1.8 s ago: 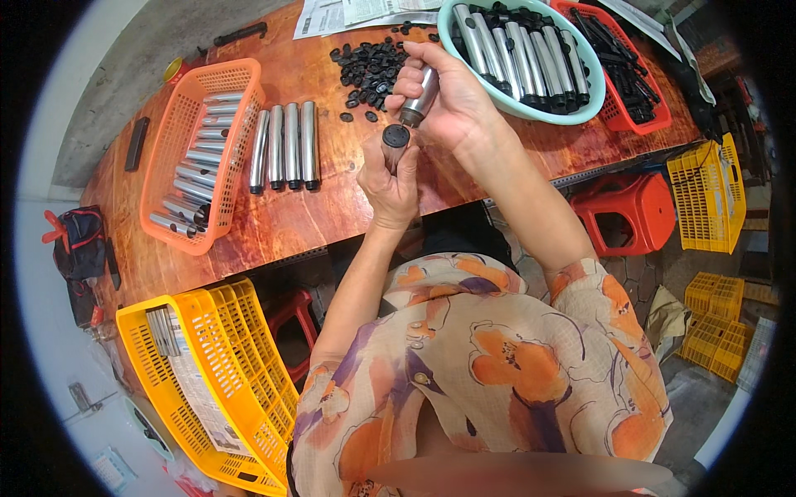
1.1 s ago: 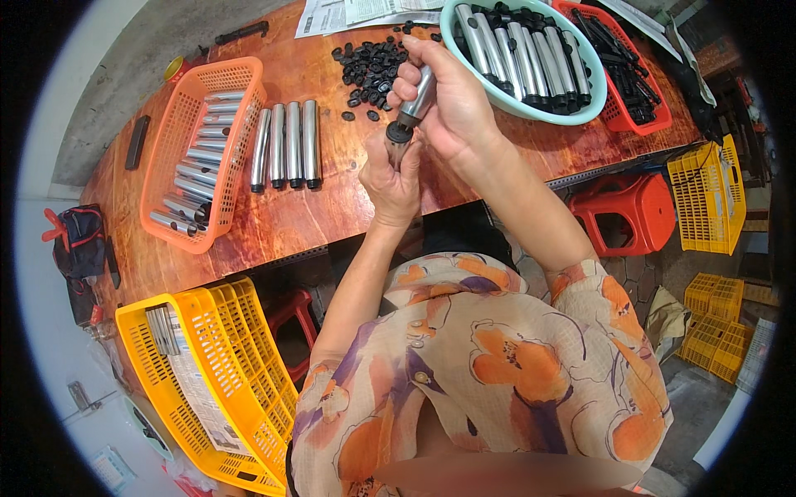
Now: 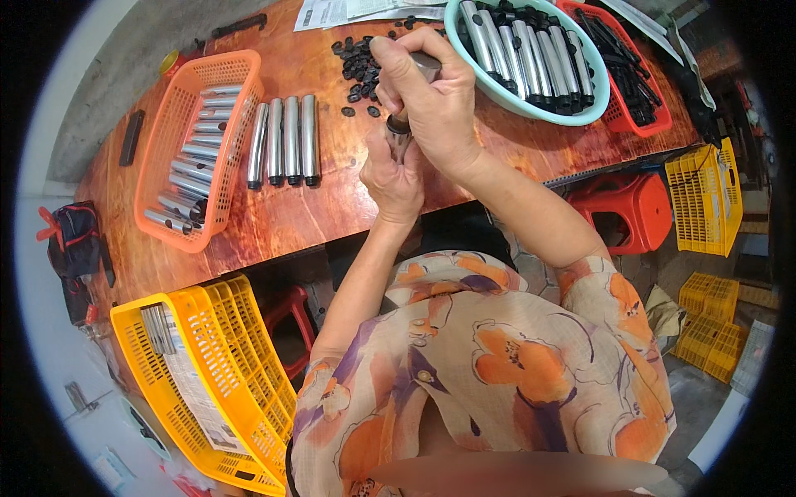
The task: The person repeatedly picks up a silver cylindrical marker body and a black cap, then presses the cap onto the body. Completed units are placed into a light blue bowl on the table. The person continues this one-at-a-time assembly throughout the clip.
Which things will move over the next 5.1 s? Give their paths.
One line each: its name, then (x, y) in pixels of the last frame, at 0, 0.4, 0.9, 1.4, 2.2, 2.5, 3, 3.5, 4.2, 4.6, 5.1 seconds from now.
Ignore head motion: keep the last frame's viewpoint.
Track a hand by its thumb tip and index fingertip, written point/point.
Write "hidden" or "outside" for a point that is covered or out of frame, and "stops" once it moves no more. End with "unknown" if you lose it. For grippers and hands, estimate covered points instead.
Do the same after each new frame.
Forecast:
steel cylindrical pressing tool: (417, 84) (426, 85) (420, 103) (427, 103) (430, 100) (429, 98) (428, 100) (419, 99) (414, 90) (422, 101) (447, 124)
silver tube with black end cap: (398, 138) (407, 136) (399, 149) (405, 151) (405, 151) (404, 150) (405, 152) (402, 156) (409, 153) (416, 168) (420, 182)
left hand: (417, 133)/(395, 124) (425, 133)/(403, 124) (423, 148)/(408, 138) (428, 147)/(413, 142) (422, 148)/(407, 147) (424, 144)/(406, 145) (421, 144)/(405, 150) (421, 148)/(406, 136) (431, 151)/(424, 159) (443, 173)/(436, 170) (438, 180)/(432, 168)
right hand: (382, 50)/(389, 68) (393, 49)/(401, 68) (373, 86)/(390, 107) (415, 38)/(431, 77) (418, 40)/(444, 68) (423, 35)/(438, 62) (415, 37)/(430, 73) (370, 80)/(390, 105) (373, 69)/(392, 101) (380, 94)/(402, 118) (407, 116)/(422, 137)

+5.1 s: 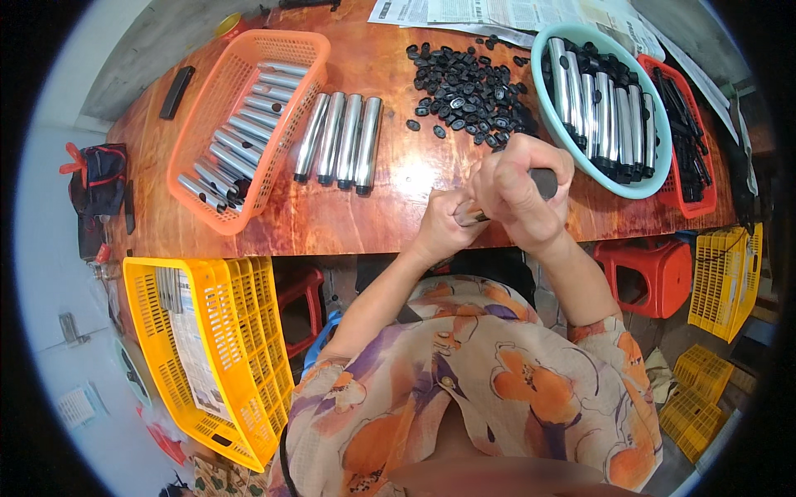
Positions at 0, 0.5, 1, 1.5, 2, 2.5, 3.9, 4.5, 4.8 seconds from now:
steel cylindrical pressing tool: (526, 190) (525, 188) (561, 175) (524, 205) (528, 205) (522, 205) (513, 140) (514, 143) (519, 145)
silver tube with black end cap: (470, 214) (470, 205) (406, 172) (308, 116) (307, 133) stops
silver tube with black end cap: (561, 82) (561, 82) (561, 82) (561, 82) (561, 82) (536, 64) (465, 178) (474, 183) (476, 181)
left hand: (488, 216)/(486, 203) (487, 205)/(482, 189) (429, 184)/(398, 171) (314, 139)/(313, 105) (428, 102)/(415, 72) (543, 56)/(521, 16) (473, 176)/(479, 169) (488, 185)/(482, 175) (491, 183)/(483, 174)
right hand: (490, 171)/(497, 195) (487, 151)/(501, 184) (584, 115)/(582, 156) (532, 161)/(535, 187) (528, 167)/(534, 193) (523, 157)/(526, 192) (532, 65)/(539, 115) (521, 71)/(532, 108) (522, 76)/(534, 108)

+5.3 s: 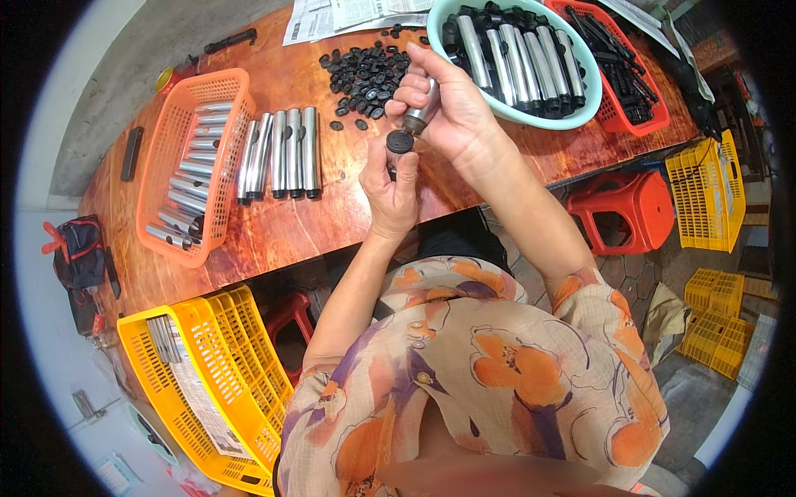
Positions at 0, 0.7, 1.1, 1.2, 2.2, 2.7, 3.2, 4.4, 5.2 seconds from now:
steel cylindrical pressing tool: (423, 107) (425, 107) (424, 100) (424, 97) (421, 102) (416, 114) (422, 156) (476, 110) (464, 166)
silver tube with black end cap: (398, 155) (404, 153) (404, 151) (405, 152) (402, 158) (407, 169) hidden (447, 159) (258, 140)
left hand: (412, 150)/(404, 145) (422, 148)/(411, 139) (423, 145)/(409, 137) (424, 145)/(408, 135) (421, 151)/(402, 135) (430, 160)/(417, 142) (458, 167)/(444, 138) (465, 170)/(438, 155) (265, 146)/(250, 127)
right hand: (411, 45)/(431, 70) (413, 43)/(423, 66) (402, 44)/(408, 67) (395, 48)/(405, 72) (387, 62)/(396, 87) (365, 103)/(386, 116) (376, 188)/(396, 189) (456, 63)/(466, 98) (439, 155)/(453, 168)

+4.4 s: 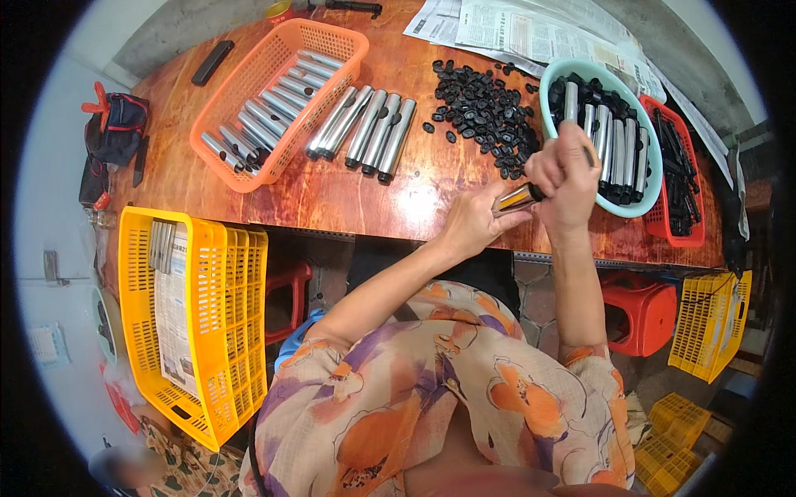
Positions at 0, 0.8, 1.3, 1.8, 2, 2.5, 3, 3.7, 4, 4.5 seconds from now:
steel cylindrical pressing tool: (566, 170) (524, 212) (523, 215) (523, 215) (526, 216) (530, 145) (523, 141) (528, 142) (533, 138) (525, 141)
silver tube with black end cap: (514, 200) (350, 105) (348, 118) stops
silver tube with black end cap: (571, 109) (571, 109) (569, 120) (544, 109) (465, 157) (482, 178) (487, 179) (489, 176) (487, 174) (475, 187)
left hand: (526, 216)/(507, 193) (354, 114)/(349, 91) (579, 114)/(572, 87) (551, 100)/(553, 95) (474, 157)/(471, 149) (501, 186)/(486, 166) (503, 187)/(489, 167) (502, 187)/(488, 169) (502, 184)/(488, 168) (500, 195)/(487, 166)
right hand: (566, 124)/(561, 157) (508, 194)/(515, 210) (508, 199)/(512, 217) (508, 203)/(512, 215) (521, 192)/(523, 208) (552, 86)/(552, 123) (539, 82)/(544, 118) (539, 83)/(541, 117) (532, 85)/(531, 115) (487, 119)/(494, 138)

